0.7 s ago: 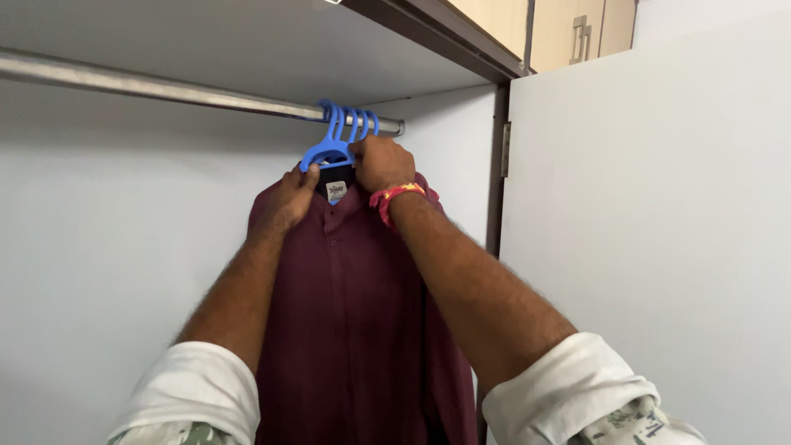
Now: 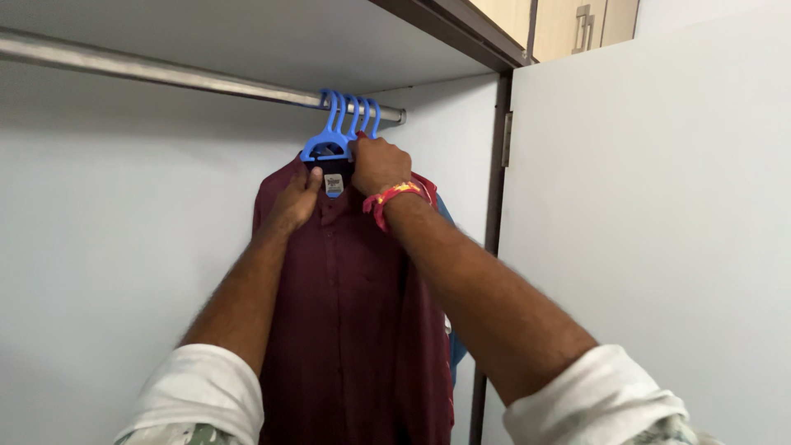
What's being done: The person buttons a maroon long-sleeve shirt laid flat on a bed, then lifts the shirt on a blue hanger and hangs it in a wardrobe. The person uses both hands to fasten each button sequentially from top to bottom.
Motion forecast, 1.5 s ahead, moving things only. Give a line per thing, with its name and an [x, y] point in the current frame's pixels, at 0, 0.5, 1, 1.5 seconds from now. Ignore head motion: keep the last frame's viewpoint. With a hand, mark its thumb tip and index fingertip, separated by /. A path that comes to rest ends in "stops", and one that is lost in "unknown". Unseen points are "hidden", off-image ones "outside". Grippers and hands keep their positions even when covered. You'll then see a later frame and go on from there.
maroon long-sleeve shirt on blue hanger: [346, 321] [345, 309] [331, 303] [317, 275]
left hand: [316, 170]/[301, 163] [311, 174]/[307, 175] [310, 175]/[301, 174] [284, 181]/[262, 170]
right hand: [361, 167]/[355, 155] [390, 193]/[404, 171] [414, 232]/[415, 213] [424, 236]/[436, 229]

